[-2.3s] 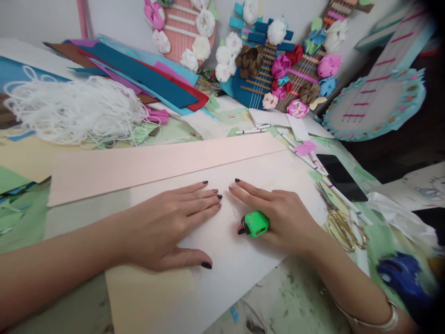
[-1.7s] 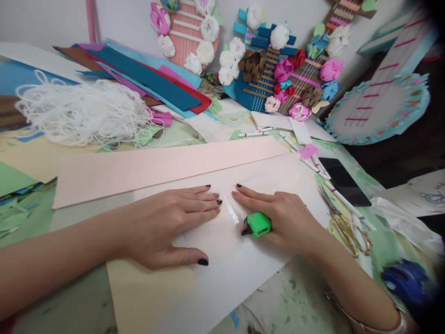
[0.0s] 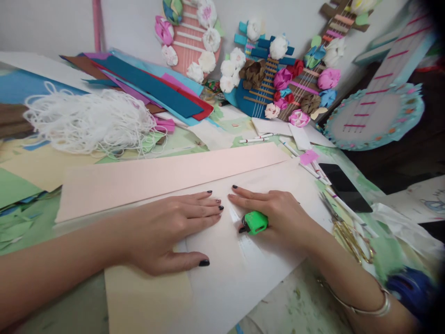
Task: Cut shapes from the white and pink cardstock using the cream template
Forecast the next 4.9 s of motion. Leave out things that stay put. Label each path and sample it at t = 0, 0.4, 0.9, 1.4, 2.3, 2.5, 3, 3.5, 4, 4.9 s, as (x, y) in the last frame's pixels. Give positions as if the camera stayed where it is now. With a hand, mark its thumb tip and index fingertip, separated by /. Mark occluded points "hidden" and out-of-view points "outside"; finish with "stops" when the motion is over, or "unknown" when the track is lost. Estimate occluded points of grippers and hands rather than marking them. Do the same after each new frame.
green utility knife: (254, 223) (254, 223) (255, 223) (270, 220) (384, 214) (436, 212) (349, 216) (306, 235) (280, 218) (254, 230)
small pale pink paper piece: (213, 236) (214, 235) (209, 218) (222, 208) (200, 183) (200, 182) (201, 185) (201, 194) hidden hidden
left hand: (202, 256)/(224, 220) (200, 257)/(227, 221) (225, 313)/(230, 251) (212, 203)/(223, 205) (185, 162)/(185, 158) (186, 162)/(185, 157) (193, 164)/(193, 151) (268, 279)/(251, 270) (236, 259)/(227, 258) (208, 201)/(210, 200)
right hand: (254, 224)/(229, 197) (250, 224)/(229, 197) (250, 224)/(230, 198) (257, 214)/(246, 188) unknown

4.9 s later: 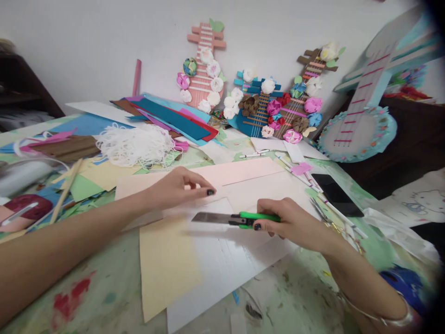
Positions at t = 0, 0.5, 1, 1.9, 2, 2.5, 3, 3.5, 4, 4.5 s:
green utility knife: (247, 220) (262, 193) (260, 196) (257, 191) (257, 191) (250, 189) (247, 192) (251, 194) (248, 194) (248, 195)
left hand: (212, 195)/(214, 198) (204, 187)/(217, 188) (203, 184)/(214, 184) (205, 187)/(220, 188) stops
right hand: (256, 222)/(268, 227) (264, 202)/(268, 198) (270, 203)/(265, 195) (268, 192)/(259, 187) (268, 191)/(258, 186) (262, 188)/(248, 184) (258, 191)/(244, 187) (263, 193)/(250, 189) (257, 193)/(244, 189) (257, 194)/(245, 190)

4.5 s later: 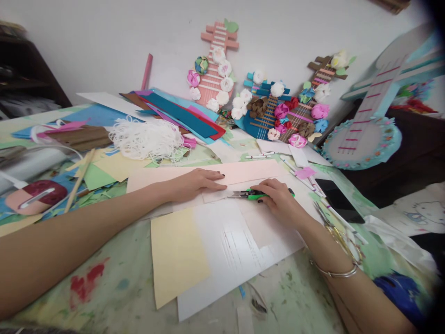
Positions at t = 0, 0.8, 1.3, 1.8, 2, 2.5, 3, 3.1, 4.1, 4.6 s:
green utility knife: (254, 195) (253, 198) (255, 200) (251, 201) (253, 200) (250, 202) (246, 202) (246, 202) (247, 202) (244, 204)
right hand: (263, 195)/(251, 190) (263, 199)/(252, 194) (269, 200)/(257, 195) (264, 202)/(251, 196) (268, 202)/(253, 196) (262, 202)/(248, 197) (257, 203)/(244, 197) stops

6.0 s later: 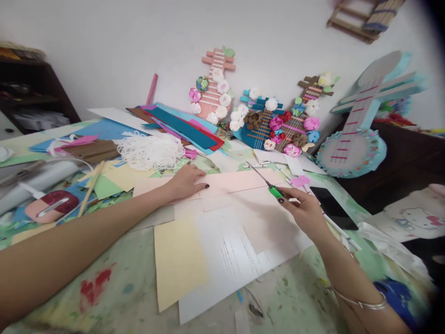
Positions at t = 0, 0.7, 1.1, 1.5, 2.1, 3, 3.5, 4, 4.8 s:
green utility knife: (273, 190) (277, 193) (275, 195) (276, 195) (280, 194) (276, 195) (277, 195) (278, 196) (284, 192)
small pale pink paper piece: (215, 197) (215, 197) (218, 191) (221, 185) (226, 164) (226, 162) (226, 160) stops
long folded pink sheet: (219, 180) (219, 180) (219, 180) (219, 180) (219, 180) (219, 180) (219, 180) (219, 180) (209, 187)
right hand: (278, 199)/(274, 190) (282, 204)/(279, 196) (281, 205)/(277, 197) (283, 205)/(277, 197) (286, 202)/(280, 195) (284, 204)/(278, 196) (285, 204)/(278, 196) (285, 203)/(278, 196) (289, 199)/(284, 194)

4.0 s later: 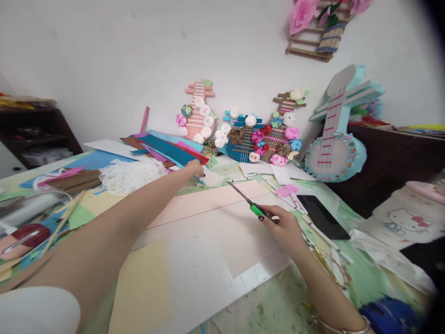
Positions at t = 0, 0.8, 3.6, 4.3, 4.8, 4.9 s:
green utility knife: (254, 209) (260, 204) (288, 238) (290, 239) (281, 235) (278, 235)
long folded pink sheet: (202, 201) (190, 206) (185, 204) stops
left hand: (205, 169)/(201, 166) (177, 205)/(168, 198) (156, 195)/(148, 200) (155, 204)/(153, 198) unknown
right hand: (261, 216)/(256, 209) (264, 212)/(262, 206) (282, 226)/(283, 229) (283, 224)/(287, 231) unknown

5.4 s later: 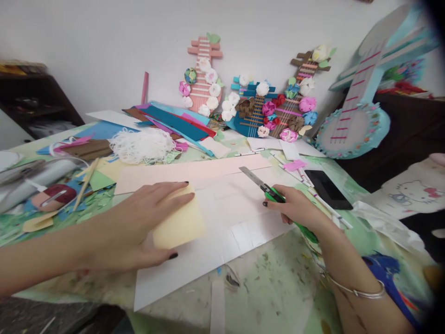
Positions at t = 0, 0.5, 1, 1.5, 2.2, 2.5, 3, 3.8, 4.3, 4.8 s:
green utility knife: (276, 198) (290, 196) (258, 194) (260, 198) stops
cream template: (178, 220) (239, 203) (239, 203) (239, 206) stops
left hand: (170, 248)/(195, 199) (242, 227)/(240, 189) (232, 273)/(231, 223) (230, 262)/(227, 234) (224, 245)/(227, 237) (211, 220)/(226, 220) (213, 222)/(227, 220) (214, 222)/(227, 222) stops
right hand: (266, 204)/(271, 203) (272, 194)/(275, 194) (245, 204)/(258, 205) (249, 204)/(255, 210) (247, 206)/(253, 210) (247, 207)/(253, 211) stops

